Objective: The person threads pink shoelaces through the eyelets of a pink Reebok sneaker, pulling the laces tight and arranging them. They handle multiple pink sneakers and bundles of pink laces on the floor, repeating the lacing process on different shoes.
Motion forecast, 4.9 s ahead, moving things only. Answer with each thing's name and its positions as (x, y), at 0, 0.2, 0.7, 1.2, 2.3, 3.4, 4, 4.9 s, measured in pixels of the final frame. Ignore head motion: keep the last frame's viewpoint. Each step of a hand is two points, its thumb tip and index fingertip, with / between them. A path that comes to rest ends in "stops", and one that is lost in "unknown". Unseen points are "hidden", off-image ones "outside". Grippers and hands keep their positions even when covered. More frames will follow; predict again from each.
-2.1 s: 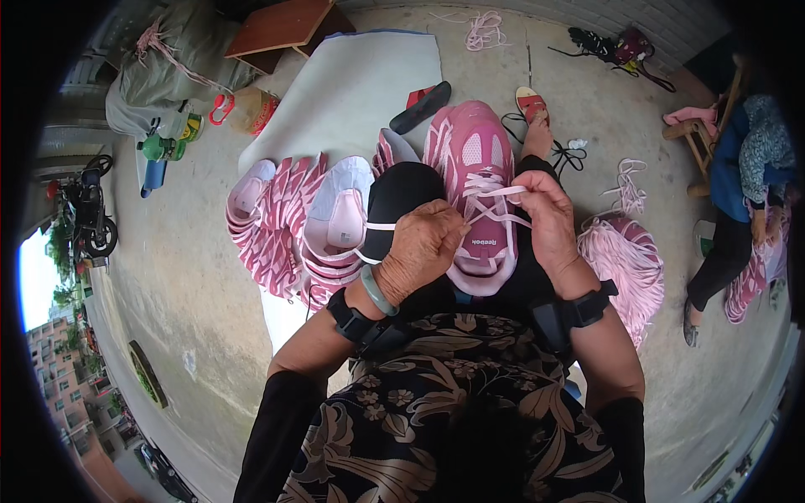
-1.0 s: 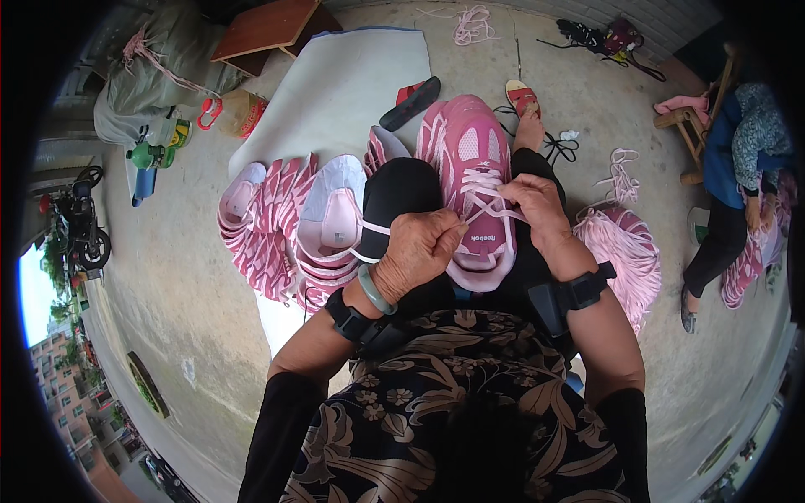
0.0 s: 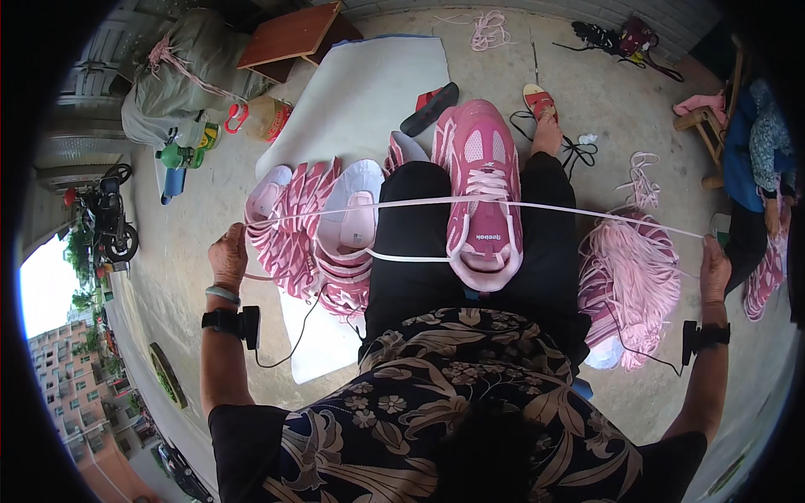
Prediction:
pink shoelace: (485, 194) (487, 192) (485, 193) (488, 190) (489, 188) (493, 188) stops
left hand: (242, 229)/(241, 228) (187, 229)/(189, 234) (426, 239)/(423, 253) (454, 171)/(459, 185) (452, 203)/(453, 204) (473, 192)/(463, 194) (479, 223)/(464, 197) (520, 227)/(517, 222)
right hand: (708, 244)/(707, 237) (761, 256)/(763, 249) (546, 252)/(539, 260) (531, 179)/(522, 184) (523, 190)/(526, 194) (512, 228)/(536, 218) (489, 209)/(490, 203) (538, 237)/(543, 235)

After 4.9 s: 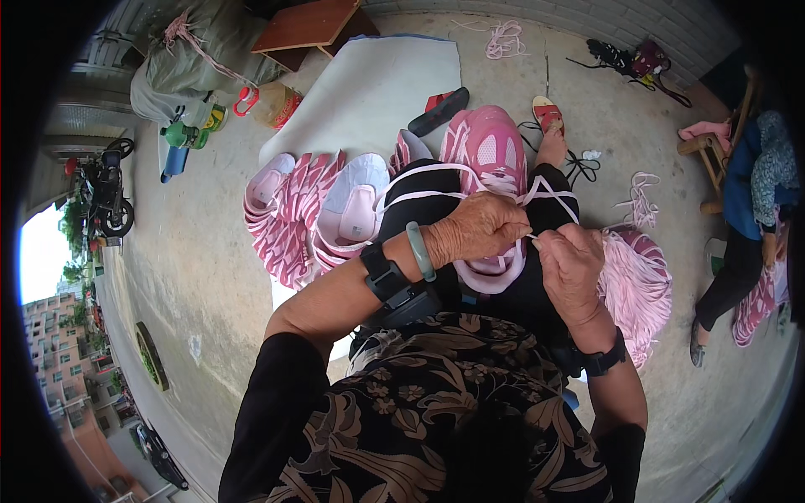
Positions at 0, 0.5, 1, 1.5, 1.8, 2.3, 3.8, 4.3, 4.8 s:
pink shoelace: (502, 186) (496, 192) (496, 192) (501, 193) (504, 193) (504, 195) (504, 202) (491, 203) (494, 200)
left hand: (524, 233)/(521, 228) (479, 221)/(477, 214) (478, 217)/(475, 215) (477, 219)/(480, 214) (485, 220)/(488, 212) (484, 221)/(489, 210) (482, 198)/(487, 191) (378, 147)/(382, 147) (469, 189)/(465, 189)
right hand: (541, 243)/(547, 242) (503, 233)/(512, 218) (515, 231)/(513, 210) (513, 229)/(514, 210) (514, 225)/(517, 206) (514, 224)/(514, 209) (525, 234)/(531, 217) (585, 245)/(587, 248) (631, 305)/(634, 306)

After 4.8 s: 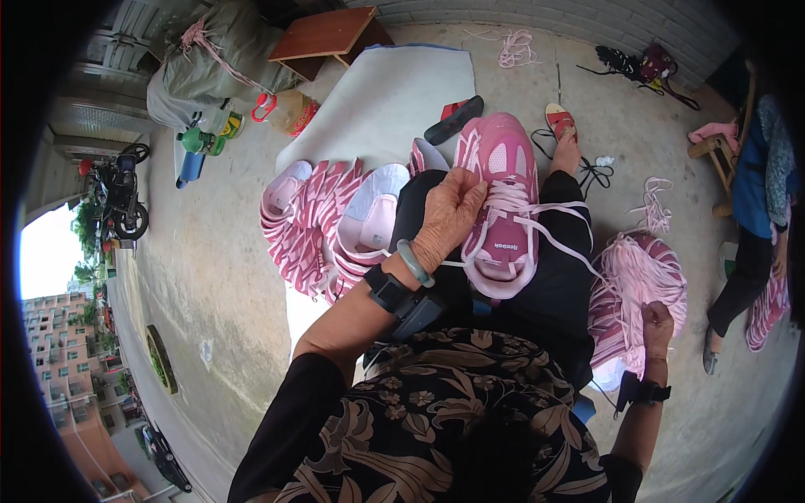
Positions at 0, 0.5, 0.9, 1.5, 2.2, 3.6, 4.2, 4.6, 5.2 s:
left hand: (484, 190)/(480, 191) (484, 210)/(483, 194) (488, 213)/(494, 199) (503, 196)/(504, 186) (485, 209)/(488, 205) (463, 175)/(462, 165) (476, 207)/(486, 197) (476, 214)/(481, 201) (515, 220)/(517, 212)
right hand: (646, 308)/(649, 309) (518, 239)/(540, 217) (521, 246)/(544, 222) (515, 247)/(538, 212) (516, 248)/(542, 214) (532, 218)/(535, 215) (587, 258)/(588, 259) (575, 252)/(581, 251) (528, 233)/(537, 205)

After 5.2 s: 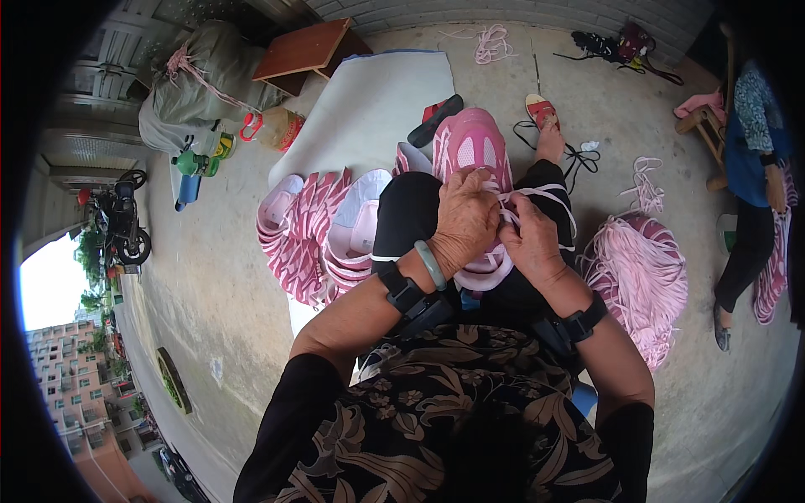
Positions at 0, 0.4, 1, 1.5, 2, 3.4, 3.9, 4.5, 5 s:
pink shoelace: (498, 195) (499, 196) (483, 199) (485, 200) (486, 200) (464, 207) (471, 210) (487, 203) (490, 201)
left hand: (493, 212)/(495, 204) (495, 213)/(496, 203) (368, 237)/(368, 234) (395, 228)/(390, 210) (450, 229)/(449, 226) (388, 254)/(384, 248) (448, 226)/(450, 215) (468, 223)/(478, 205) (467, 225)/(471, 214)
right hand: (508, 224)/(514, 195) (514, 219)/(509, 200) (504, 233)/(522, 219) (520, 204)/(521, 197) (538, 198)/(535, 190) (434, 230)/(425, 232) unknown

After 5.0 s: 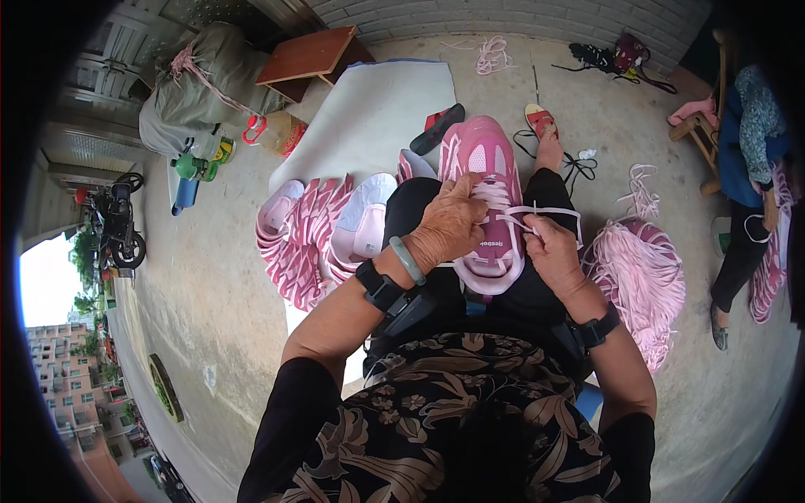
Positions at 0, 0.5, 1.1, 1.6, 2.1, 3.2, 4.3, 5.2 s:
left hand: (475, 225)/(479, 215) (479, 214)/(472, 208) (477, 219)/(472, 206) (475, 222)/(479, 209) (479, 224)/(485, 209) (475, 229)/(485, 213) (480, 224)/(482, 212) (392, 206)/(386, 202)
right hand: (532, 234)/(527, 216) (519, 213)/(532, 219) (546, 209)/(547, 188) (513, 228)/(510, 219) (515, 239)/(513, 227) (514, 230)/(514, 225) (501, 218)/(504, 215) (549, 205)/(554, 200)

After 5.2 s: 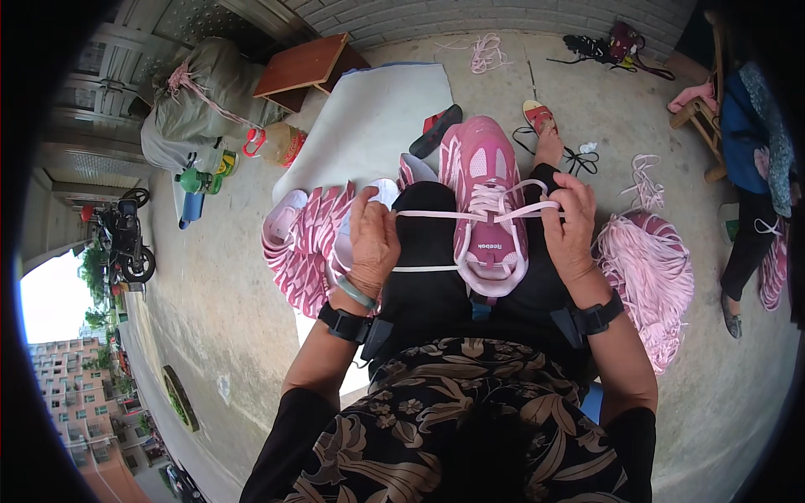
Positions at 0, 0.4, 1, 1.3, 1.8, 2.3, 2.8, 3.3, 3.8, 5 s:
left hand: (388, 215)/(382, 212) (380, 232)/(376, 216) (310, 234)/(309, 226) (258, 257)/(257, 252) (293, 232)/(298, 244) (461, 197)/(465, 208) (436, 200)/(443, 201) (446, 206)/(448, 213) (458, 210)/(457, 208) (472, 223)/(444, 209)
right hand: (546, 205)/(551, 199) (563, 186)/(565, 183) (548, 243)/(553, 226) (667, 258)/(662, 247) (641, 229)/(636, 247) (522, 198)/(519, 206) (527, 209)/(526, 213) (525, 215)/(526, 213) (519, 222)/(536, 217) (515, 230)/(527, 229)

